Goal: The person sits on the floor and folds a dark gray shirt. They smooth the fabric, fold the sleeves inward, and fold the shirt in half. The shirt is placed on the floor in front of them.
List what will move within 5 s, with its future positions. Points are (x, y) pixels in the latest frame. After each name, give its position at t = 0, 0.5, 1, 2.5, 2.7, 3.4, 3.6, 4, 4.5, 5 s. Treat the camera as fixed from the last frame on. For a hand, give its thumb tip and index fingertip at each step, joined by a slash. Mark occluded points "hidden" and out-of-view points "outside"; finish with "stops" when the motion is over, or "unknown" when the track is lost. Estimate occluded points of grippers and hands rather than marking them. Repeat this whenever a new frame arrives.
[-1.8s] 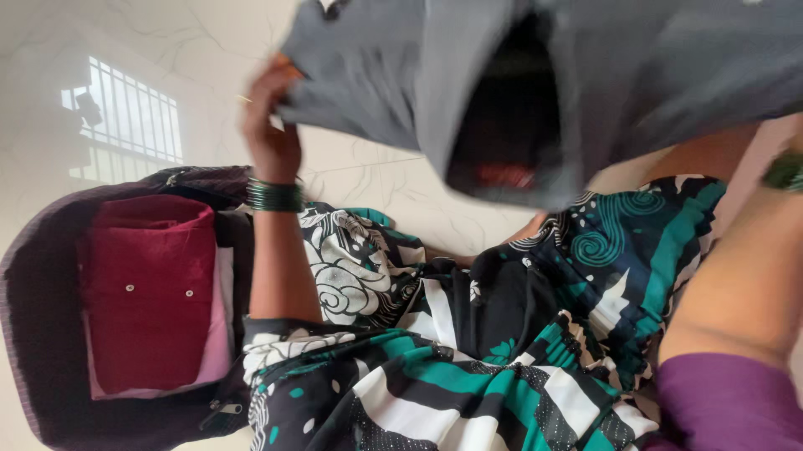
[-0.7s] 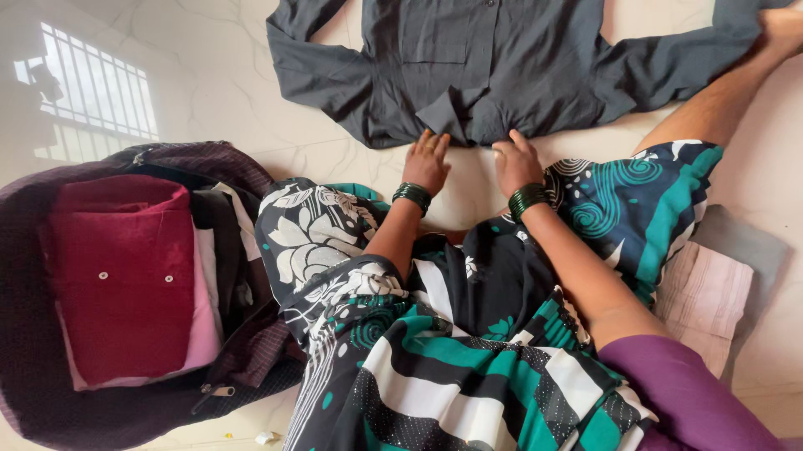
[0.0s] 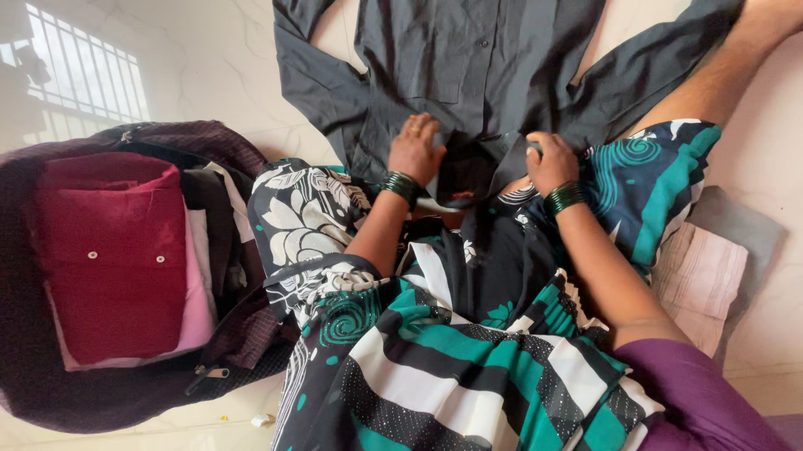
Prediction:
dark gray button-up shirt: (474, 73) (478, 71) (478, 65) (449, 43) (447, 30) (460, 52) (463, 57) (457, 70) (451, 83) (446, 64)
left hand: (442, 153)/(436, 124) (453, 189)/(449, 144) (406, 152)/(420, 126) (363, 109)/(338, 93) (426, 122)/(406, 83) (396, 131)/(379, 108) (438, 170)/(431, 125) (427, 155)/(429, 147) (436, 155)/(435, 148) (456, 184)/(448, 176)
right hand: (531, 151)/(533, 137) (495, 171)/(498, 159) (484, 168)/(480, 137) (548, 8)/outside (528, 104)/(566, 57) (580, 121)/(586, 109) (514, 133)/(511, 118) (478, 163)/(475, 150) (472, 153)/(470, 145) (457, 146)/(457, 134)

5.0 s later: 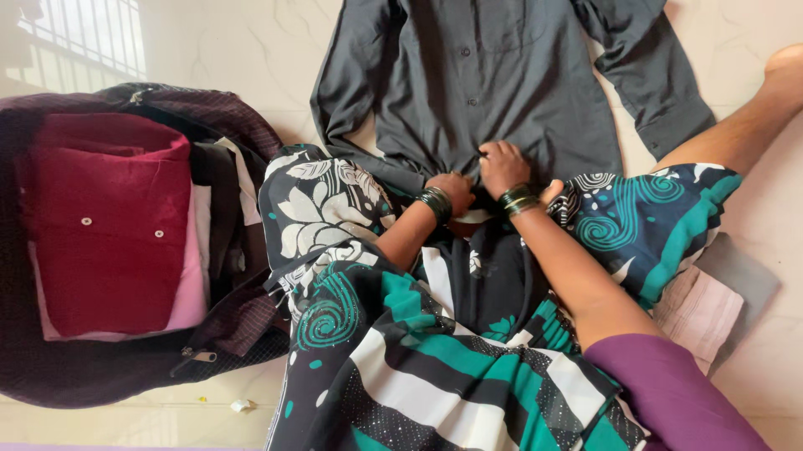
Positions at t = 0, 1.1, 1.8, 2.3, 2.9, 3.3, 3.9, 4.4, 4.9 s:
dark gray button-up shirt: (487, 78) (482, 85) (484, 90) stops
left hand: (472, 197)/(464, 187) (486, 161)/(485, 152) (484, 161)/(485, 162) (483, 161)/(480, 156) (480, 162)/(478, 159) (460, 161)/(453, 156) (468, 154)/(477, 124) (481, 162)/(481, 139) (488, 162)/(489, 150)
right hand: (479, 160)/(481, 148) (502, 156)/(499, 156) (493, 157)/(497, 152) (495, 156)/(494, 155) (497, 167)/(495, 158) (547, 163)/(539, 153) (511, 201)/(502, 195) (492, 159)/(498, 147) (504, 159)/(502, 156)

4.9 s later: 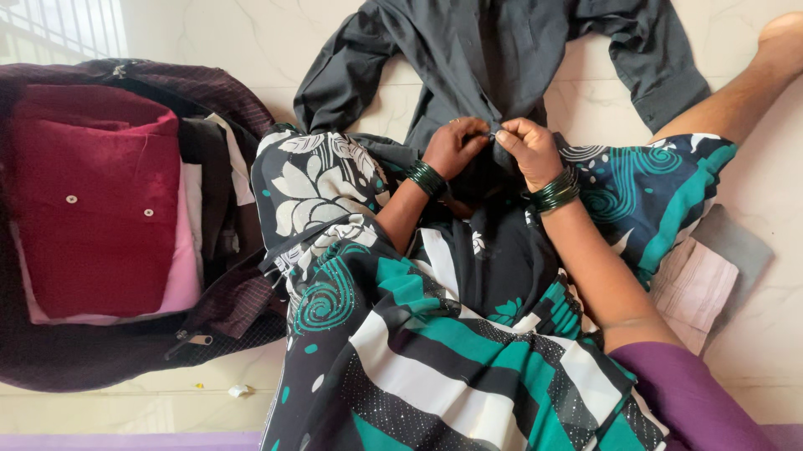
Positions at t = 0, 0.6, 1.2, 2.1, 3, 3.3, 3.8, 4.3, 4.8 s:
dark gray button-up shirt: (482, 65) (483, 67) (483, 68) (485, 70) (485, 74) (484, 67) (480, 77) (481, 79) (481, 84)
left hand: (484, 140)/(485, 127) (484, 140)/(486, 130) (482, 139)/(479, 140) (478, 142)/(480, 147) (459, 140)/(456, 137) (464, 133)/(464, 106) (468, 130)/(471, 119) (485, 150)/(483, 140) (486, 140)/(480, 135)
right hand: (500, 137)/(499, 133) (493, 138)/(494, 133) (490, 148)/(492, 133) (491, 151)/(494, 138) (532, 133)/(530, 126) (524, 153)/(520, 147) (507, 165)/(502, 154) (485, 148)/(486, 140) (497, 141)/(498, 143)

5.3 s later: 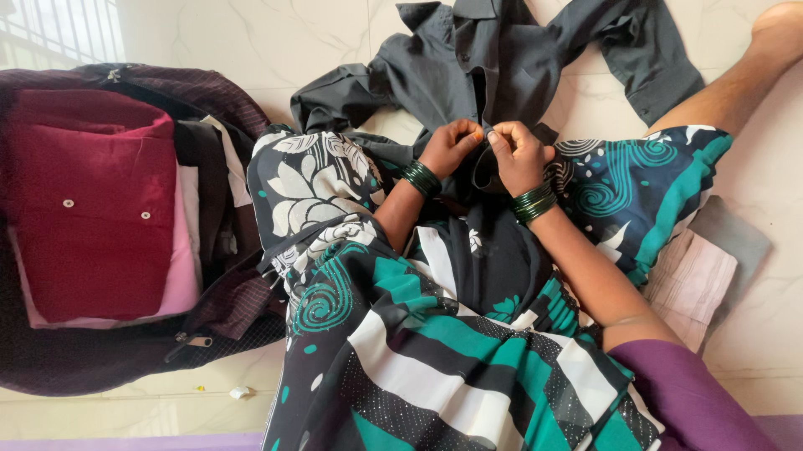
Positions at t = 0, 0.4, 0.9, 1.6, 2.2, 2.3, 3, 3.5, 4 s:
dark gray button-up shirt: (477, 85) (474, 85) (474, 91) (484, 110) (486, 110) (484, 107) (478, 110) stops
left hand: (479, 137)/(481, 134) (477, 136)/(476, 135) (463, 151)/(461, 147) (447, 119)/(462, 95) (459, 137)/(464, 123) (465, 140)/(470, 125) (483, 143)/(485, 132) (486, 144)/(487, 143) (479, 141)/(478, 143)
right hand: (492, 133)/(495, 133) (479, 149)/(485, 134) (507, 145)/(507, 138) (496, 228)/(490, 226) (495, 155)/(501, 134) (471, 154)/(486, 129) (496, 141)/(499, 138) (501, 141)/(501, 136) (492, 150)/(498, 139)

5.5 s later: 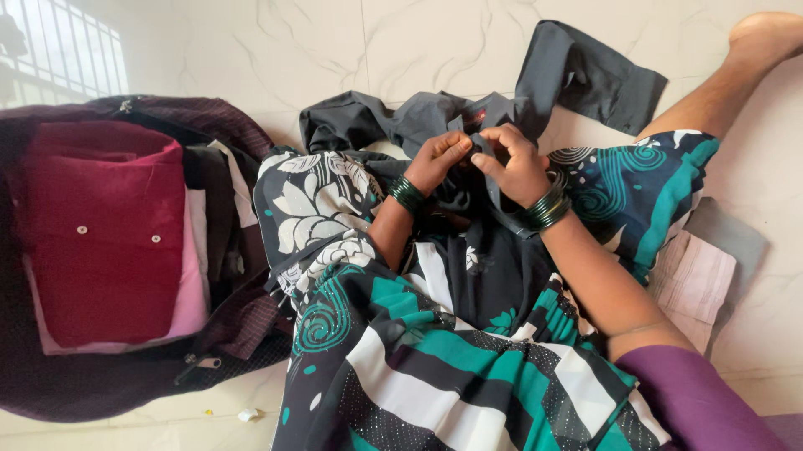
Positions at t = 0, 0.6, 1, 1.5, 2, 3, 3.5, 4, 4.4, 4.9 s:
dark gray button-up shirt: (474, 123) (482, 136) (481, 139) (512, 140) (495, 166) (501, 191) (494, 240) (495, 45) outside outside
left hand: (468, 145)/(474, 152) (471, 135)/(476, 145) (473, 143)/(480, 146) (359, 122)/(368, 120) (401, 174)/(369, 144) (307, 194)/(297, 165) (408, 330)/(444, 286) outside (423, 125)/(415, 77) (416, 124)/(407, 81)
right hand: (480, 157)/(483, 141) (491, 142)/(486, 135) (494, 151)/(494, 135) (648, 128)/(645, 110) (572, 149)/(579, 133) (590, 262)/(577, 213) (634, 312)/(615, 306) (684, 1)/outside (577, 126)/(623, 92) (604, 110)/(636, 83)

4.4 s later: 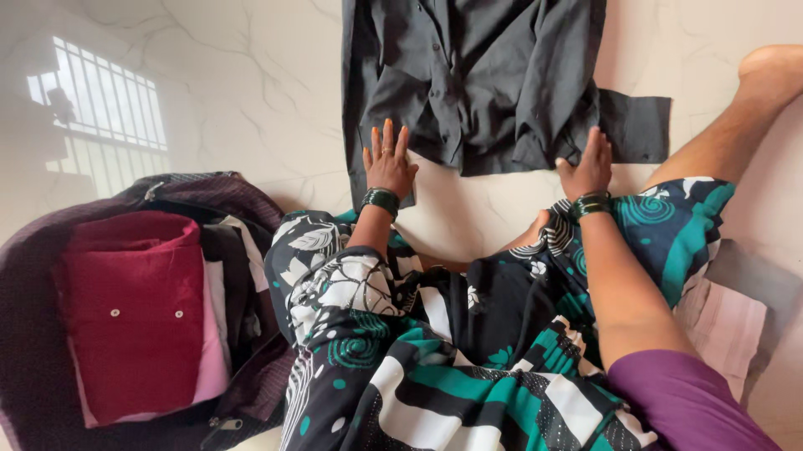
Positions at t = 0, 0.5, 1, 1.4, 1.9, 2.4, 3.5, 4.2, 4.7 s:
dark gray button-up shirt: (477, 78) (477, 78) (477, 78) (470, 42) outside outside (470, 42) (465, 60) (455, 69)
left hand: (414, 173)/(402, 132) (408, 173)/(397, 136) (410, 168)/(390, 127) (406, 145)/(383, 116) (405, 106)/(381, 76) (387, 52)/(372, 25) (400, 137)/(389, 113) (407, 161)/(401, 136) (461, 167)/(454, 130)
right hand: (561, 160)/(599, 127) (584, 145)/(610, 118) (552, 146)/(585, 113) (536, 157)/(565, 128) (572, 93)/(615, 60) (575, 40)/(622, 8) (546, 148)/(556, 125) (638, 131)/(639, 113) (526, 166)/(555, 117)

